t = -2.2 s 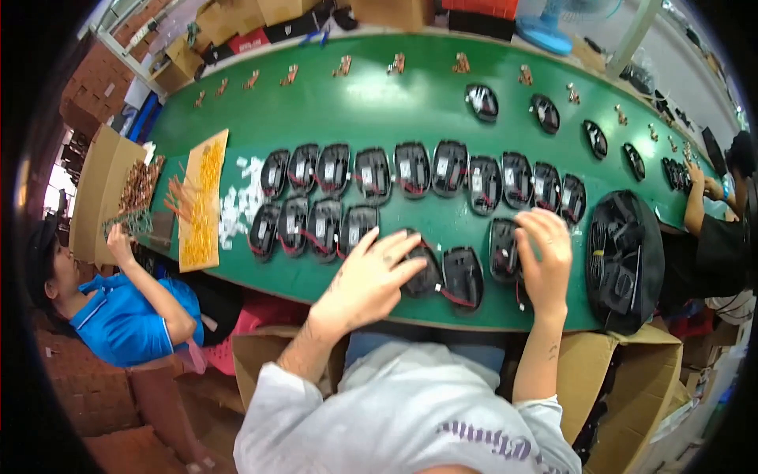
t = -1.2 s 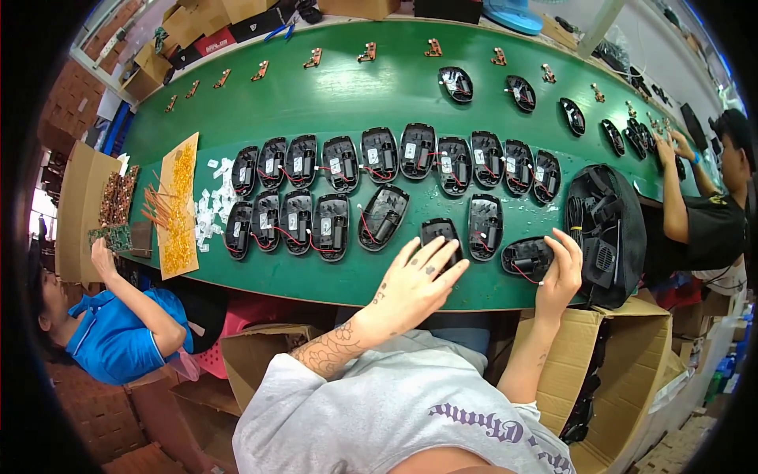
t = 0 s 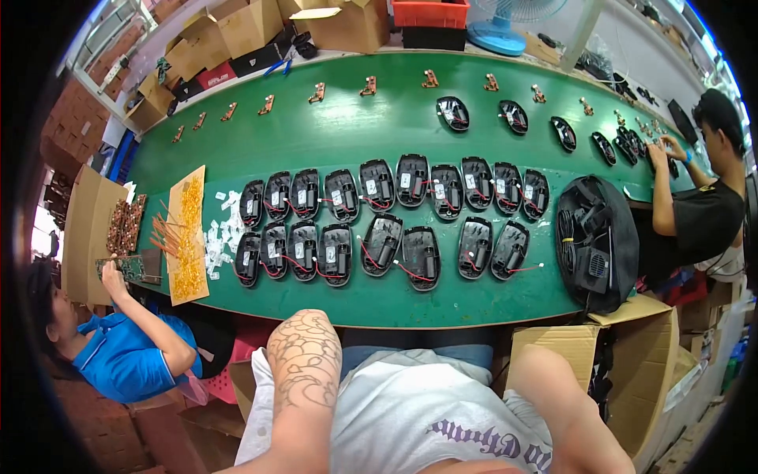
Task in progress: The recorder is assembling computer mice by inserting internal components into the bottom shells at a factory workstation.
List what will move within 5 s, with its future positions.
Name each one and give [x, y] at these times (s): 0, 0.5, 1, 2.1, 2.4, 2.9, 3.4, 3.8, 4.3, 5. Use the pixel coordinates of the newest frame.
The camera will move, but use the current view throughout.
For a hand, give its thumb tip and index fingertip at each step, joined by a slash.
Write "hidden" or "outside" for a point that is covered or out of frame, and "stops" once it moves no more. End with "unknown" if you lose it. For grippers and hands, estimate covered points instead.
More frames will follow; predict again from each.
black mouse bottom shell: [475, 248] [475, 248] [475, 248] [451, 255] [452, 257] [450, 255] [450, 255] [450, 255] [449, 258] [444, 260]
black mouse bottom shell: [510, 250] [510, 250] [510, 251] [493, 253] [491, 257] [484, 245] stops
black mouse bottom shell: hidden hidden hidden hidden hidden [590, 375] [605, 356] [656, 358] [520, 245] [518, 247]

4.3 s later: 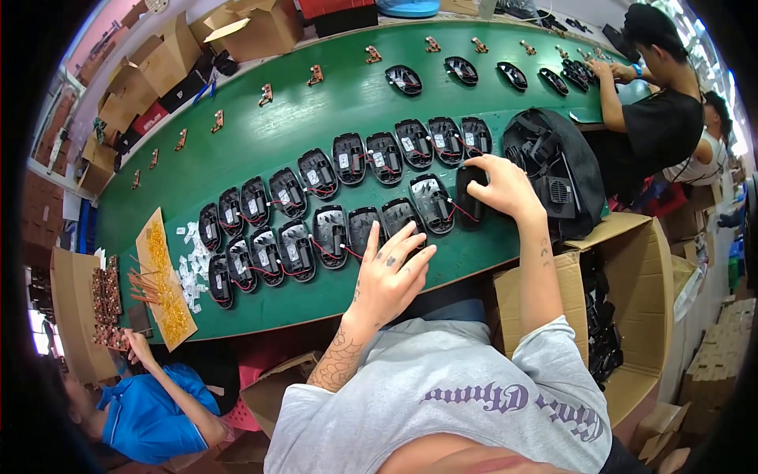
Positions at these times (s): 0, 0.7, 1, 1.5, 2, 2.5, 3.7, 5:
black mouse bottom shell: [471, 192] [471, 194] [475, 194] [474, 202] [475, 209] [472, 200] [468, 194] [468, 194]
black mouse bottom shell: hidden [506, 206] [518, 228] [508, 215] [504, 202] stops
left hand: [422, 266]/[433, 248] [483, 256]/[489, 226] [481, 251]/[487, 223] [453, 238]/[462, 219] [453, 221]/[451, 214] [454, 214]/[446, 209] [387, 275]/[376, 243] [193, 253]/[190, 254]
right hand: [475, 182]/[473, 161] [517, 204]/[519, 185] [512, 239]/[515, 218] [518, 235]/[509, 233] [524, 231]/[512, 225] [495, 222]/[497, 210] [415, 257]/[404, 242] [435, 244]/[425, 238]

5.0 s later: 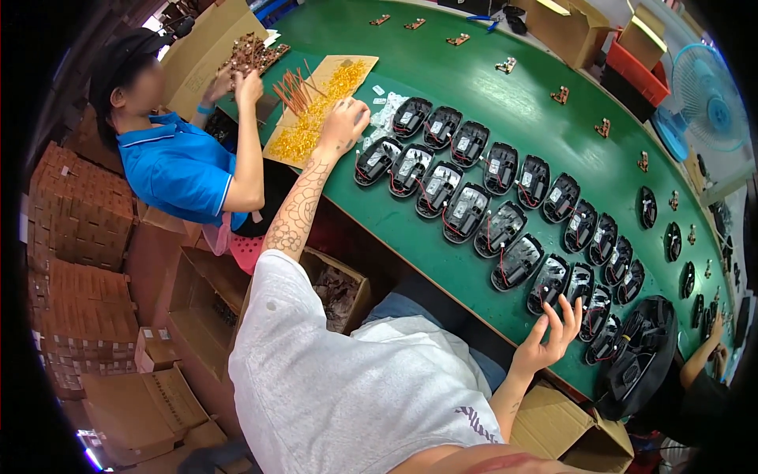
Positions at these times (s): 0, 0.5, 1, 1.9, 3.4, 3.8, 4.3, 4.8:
handful of clear plastic lenses: [361, 120] [337, 94] [347, 95] [485, 319] hidden hidden hidden hidden
left hand: [369, 115]/[365, 113] [346, 78]/[347, 89] [341, 74]/[339, 85] [499, 291]/[530, 292] [488, 296]/[494, 307] [485, 291]/[494, 303] [484, 284]/[496, 296] [475, 307]/[489, 321]
right hand: [547, 318]/[546, 306] [548, 315]/[545, 305] [550, 320]/[549, 309] [506, 335]/[523, 317] [511, 218]/[514, 214] [512, 224]/[514, 221] [507, 236]/[503, 225] [512, 316]/[511, 295]

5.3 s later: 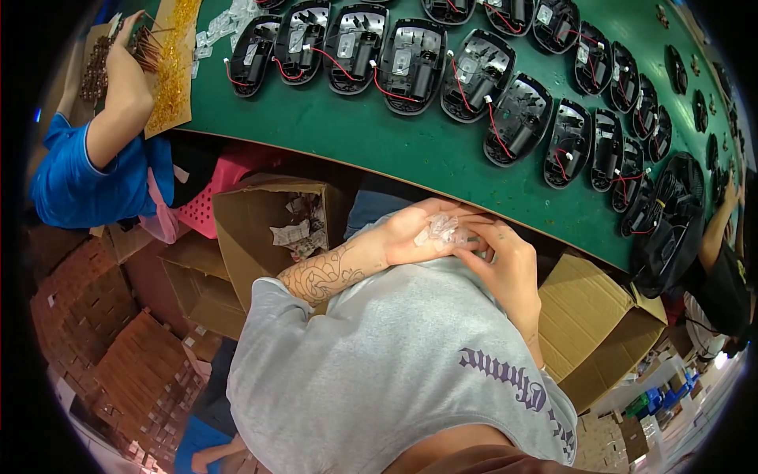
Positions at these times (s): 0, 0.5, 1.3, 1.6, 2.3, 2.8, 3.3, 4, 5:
handful of clear plastic lenses: [443, 231] [433, 239] [431, 243] [429, 246] hidden hidden hidden hidden hidden
clear plastic lens: hidden hidden [449, 245] [446, 253] [546, 108] [510, 108] [497, 114] [507, 113] [507, 113]
left hand: [454, 199]/[488, 211] [448, 209]/[476, 213] [445, 213]/[479, 215] [443, 220]/[473, 225] [490, 144]/[506, 124] [467, 127]/[490, 109] [454, 126]/[487, 123] [448, 178]/[472, 189] [464, 182]/[479, 190]
right hand: [465, 248]/[471, 231] [464, 246]/[462, 233] [457, 256]/[460, 241] [451, 266]/[456, 248] [556, 119]/[558, 109] [530, 104]/[526, 95] [516, 123]/[509, 110] [448, 242]/[447, 222] [463, 234]/[466, 222]

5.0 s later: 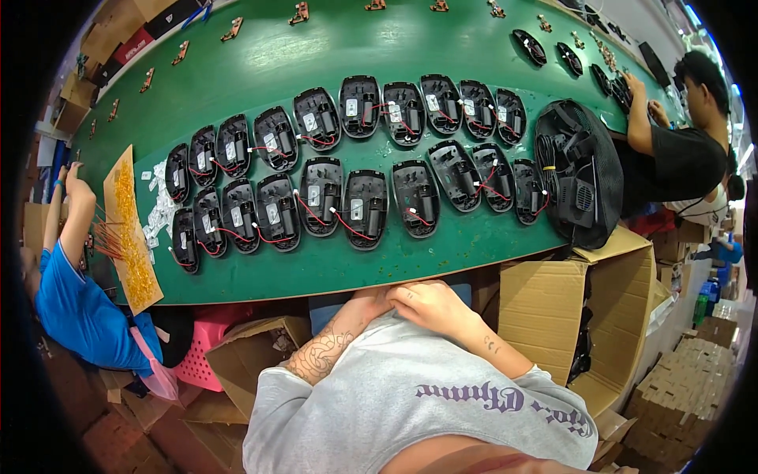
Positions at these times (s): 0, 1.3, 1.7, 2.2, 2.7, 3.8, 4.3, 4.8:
clear plastic lens: hidden [427, 211] [408, 194] [411, 195] stops
clear plastic lens: hidden hidden hidden hidden hidden hidden [444, 241] [467, 178]
left hand: [388, 266]/[405, 265] [392, 258]/[400, 256] [389, 257]/[400, 253] [385, 254]/[395, 254] [387, 255]/[397, 255] [397, 266]/[417, 268] stops
right hand: [398, 308]/[394, 298] [436, 219]/[436, 208] [420, 188]/[419, 182] [432, 196]/[418, 190] [435, 203]/[423, 198] [413, 298]/[412, 286] [443, 241]/[446, 229] [472, 187]/[471, 169]

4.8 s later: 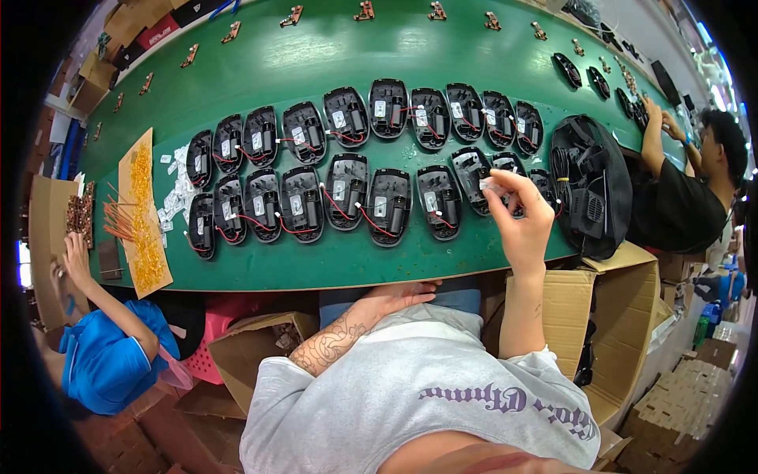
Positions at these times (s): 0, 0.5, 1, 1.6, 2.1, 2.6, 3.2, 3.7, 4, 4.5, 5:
clear plastic lens: [487, 184] [473, 180] [468, 182] stops
clear plastic lens: hidden hidden hidden hidden hidden hidden hidden hidden [434, 285] [533, 197] [506, 174]
right hand: [492, 192]/[492, 175] [486, 181]/[475, 171] [492, 188]/[478, 177] [483, 260]/[470, 253] [418, 302]/[419, 293] [432, 295]/[425, 286] [439, 289]/[434, 280] [440, 286]/[438, 275] [446, 284]/[446, 275] [542, 203]/[544, 196] [511, 175]/[512, 169]

